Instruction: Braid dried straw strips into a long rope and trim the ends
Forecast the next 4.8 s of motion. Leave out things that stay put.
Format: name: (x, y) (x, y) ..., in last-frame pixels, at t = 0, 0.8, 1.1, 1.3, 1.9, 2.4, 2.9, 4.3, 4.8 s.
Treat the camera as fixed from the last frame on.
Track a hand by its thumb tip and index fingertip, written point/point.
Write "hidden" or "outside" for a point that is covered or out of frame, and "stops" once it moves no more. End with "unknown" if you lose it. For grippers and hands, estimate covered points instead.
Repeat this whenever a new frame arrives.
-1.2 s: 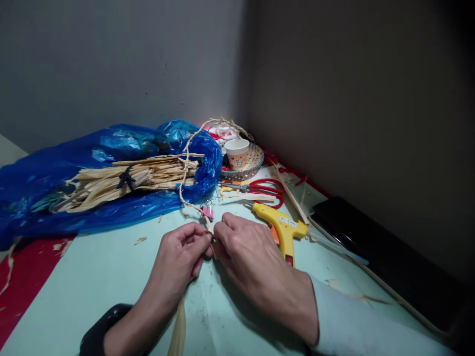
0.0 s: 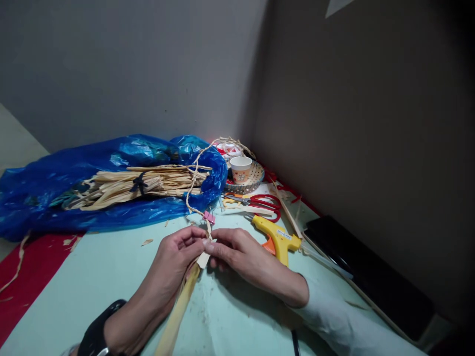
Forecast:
wide dried straw strip: (178, 311) (192, 313) (189, 316) (194, 321) (193, 323) (204, 321) (215, 319) (243, 307) (246, 311)
narrow dried straw strip: (170, 326) (176, 314) (177, 316) (176, 320) (184, 337) (196, 331) (208, 324) hidden hidden
left hand: (215, 240)/(211, 240) (211, 245)/(208, 251) (212, 246)/(211, 253) (209, 249)/(209, 258) (211, 249)/(215, 256) (208, 249)/(214, 253) (212, 246)/(207, 247) (216, 250)/(215, 261) (216, 246)/(211, 265)
right hand: (209, 239)/(212, 257) (214, 250)/(219, 255) (211, 245)/(213, 256) (212, 246)/(216, 256) (213, 245)/(210, 255) (208, 243)/(214, 250) (212, 250)/(217, 248) (213, 248)/(217, 253) (221, 246)/(220, 259)

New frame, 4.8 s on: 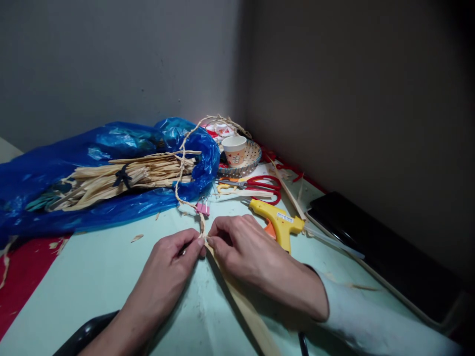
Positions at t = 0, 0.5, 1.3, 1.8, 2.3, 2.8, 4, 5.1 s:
braided straw rope: (183, 158) (182, 153) (182, 152) (183, 154) (181, 155) (181, 152) (172, 148) (176, 149)
pink binder clip: (203, 208) (203, 208) (203, 208) (203, 208) (203, 208) (203, 208) (203, 208) (192, 207)
wide dried straw strip: (243, 305) (233, 289) (223, 262) (234, 277) (253, 279) hidden hidden (266, 271)
narrow dried straw strip: hidden (166, 322) (175, 292) (179, 276) (187, 279) (199, 284) (184, 286) (175, 290)
left hand: (208, 237)/(203, 257) (213, 235)/(204, 253) (208, 229)/(204, 238) (207, 229)/(204, 235) (203, 230)/(199, 235) (204, 224)/(203, 230) (204, 221)/(193, 230) (194, 223)/(198, 224)
right hand: (213, 237)/(214, 251) (218, 232)/(219, 245) (203, 235)/(207, 238) (213, 247)/(209, 241) (216, 243)/(211, 241) (209, 231)/(215, 246) (230, 215)/(231, 222) (189, 195)/(203, 204)

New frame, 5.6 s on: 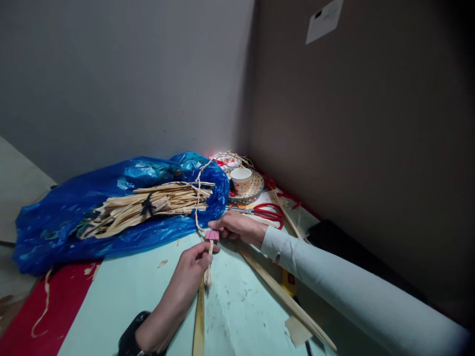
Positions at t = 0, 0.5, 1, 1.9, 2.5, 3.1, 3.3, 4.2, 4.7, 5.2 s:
braided straw rope: (199, 186) (202, 187) (205, 187) (210, 188) (210, 190) (209, 190) (208, 190) (202, 191) (208, 196) (207, 197)
pink binder clip: (212, 235) (214, 235) (223, 238) (222, 242) (220, 241) (217, 242) (215, 244) (206, 229) (222, 250) (220, 260)
narrow dried straw strip: (199, 321) (204, 332) (206, 335) (206, 337) (205, 325) (201, 327) (202, 326) outside (290, 348) (280, 316)
left hand: (216, 253)/(220, 249) (223, 264)/(222, 247) (226, 269)/(220, 247) (226, 260)/(229, 259) (217, 252)/(217, 266) (219, 250)/(213, 272) (218, 250)/(214, 274) (217, 260)/(217, 249) (228, 291)/(222, 290) (219, 289)/(215, 288)
right hand: (208, 226)/(221, 232) (209, 225)/(225, 229) (216, 230)/(233, 232) (215, 232)/(230, 238) (218, 230)/(230, 237) (214, 231)/(225, 239) (211, 233)/(220, 242) (214, 292)/(207, 276) (222, 283)/(233, 286) unknown

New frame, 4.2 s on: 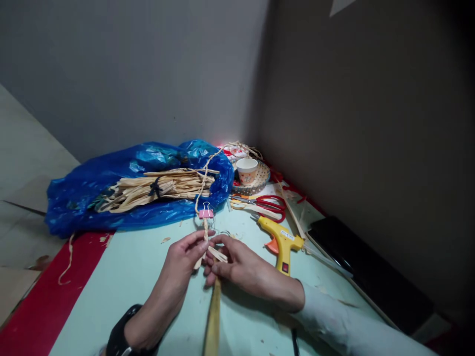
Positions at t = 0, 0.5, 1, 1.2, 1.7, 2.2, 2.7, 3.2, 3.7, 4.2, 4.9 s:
braided straw rope: (205, 176) (210, 181) (209, 183) (208, 180) (213, 177) (216, 170) (218, 171) (204, 171) (200, 166) (215, 175) (218, 178)
pink binder clip: (206, 213) (219, 234) (217, 243) (216, 239) (218, 230) (221, 211) (226, 218) (194, 204) (192, 195) (215, 210) (216, 213)
narrow dried straw strip: (213, 321) (267, 319) (262, 292) (260, 283) (257, 264) stops
left hand: (213, 242)/(215, 233) (221, 270)/(216, 269) (212, 267)/(210, 267) (217, 248)/(214, 247) (225, 228)/(221, 228) (226, 213)/(222, 216) (233, 218)/(226, 224) (198, 205)/(194, 192) (200, 194)/(195, 192) (218, 211)/(214, 212) (220, 214)/(215, 221)
right hand: (208, 268)/(203, 254) (215, 262)/(226, 266) unknown

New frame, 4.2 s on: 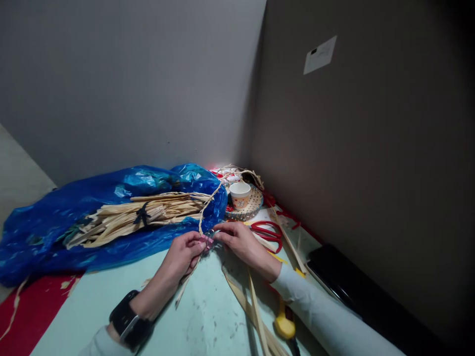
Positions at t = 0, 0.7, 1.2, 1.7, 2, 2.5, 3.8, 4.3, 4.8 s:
left hand: (211, 242)/(207, 243) (213, 246)/(208, 254) (219, 257)/(212, 260) (221, 262)/(212, 271) (220, 265)/(213, 276) (217, 268)/(212, 273) stops
right hand: (216, 234)/(210, 232) (223, 247)/(213, 251) (214, 264)/(218, 269) (215, 274)/(218, 269) (221, 273)/(220, 268) (223, 270)/(220, 265) (220, 269)/(220, 273) (221, 268)/(224, 278) (219, 275)/(219, 275)

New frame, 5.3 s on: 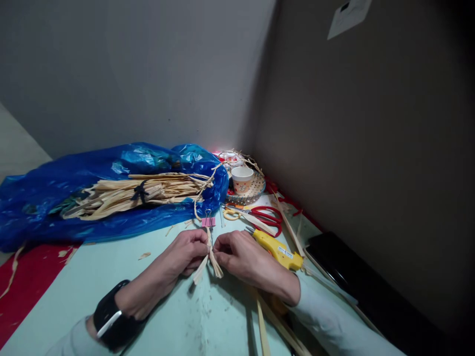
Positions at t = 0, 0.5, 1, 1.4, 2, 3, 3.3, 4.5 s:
narrow dried straw strip: (262, 328) (262, 328) (271, 323) (278, 327) (288, 326) (280, 290) (254, 296) (205, 297)
left hand: (213, 253)/(208, 252) (211, 252)/(208, 252) (220, 244)/(210, 252) (220, 242)/(212, 247) (216, 245)/(208, 248) (217, 244)/(211, 250) (219, 242)/(213, 251) (219, 246)/(212, 250)
right hand: (219, 255)/(219, 264) (222, 246)/(215, 251) (225, 250)/(220, 257) (224, 252)/(218, 262) (230, 254)/(223, 261) (245, 205)/(237, 213) (222, 229)/(214, 232) (216, 232)/(213, 224)

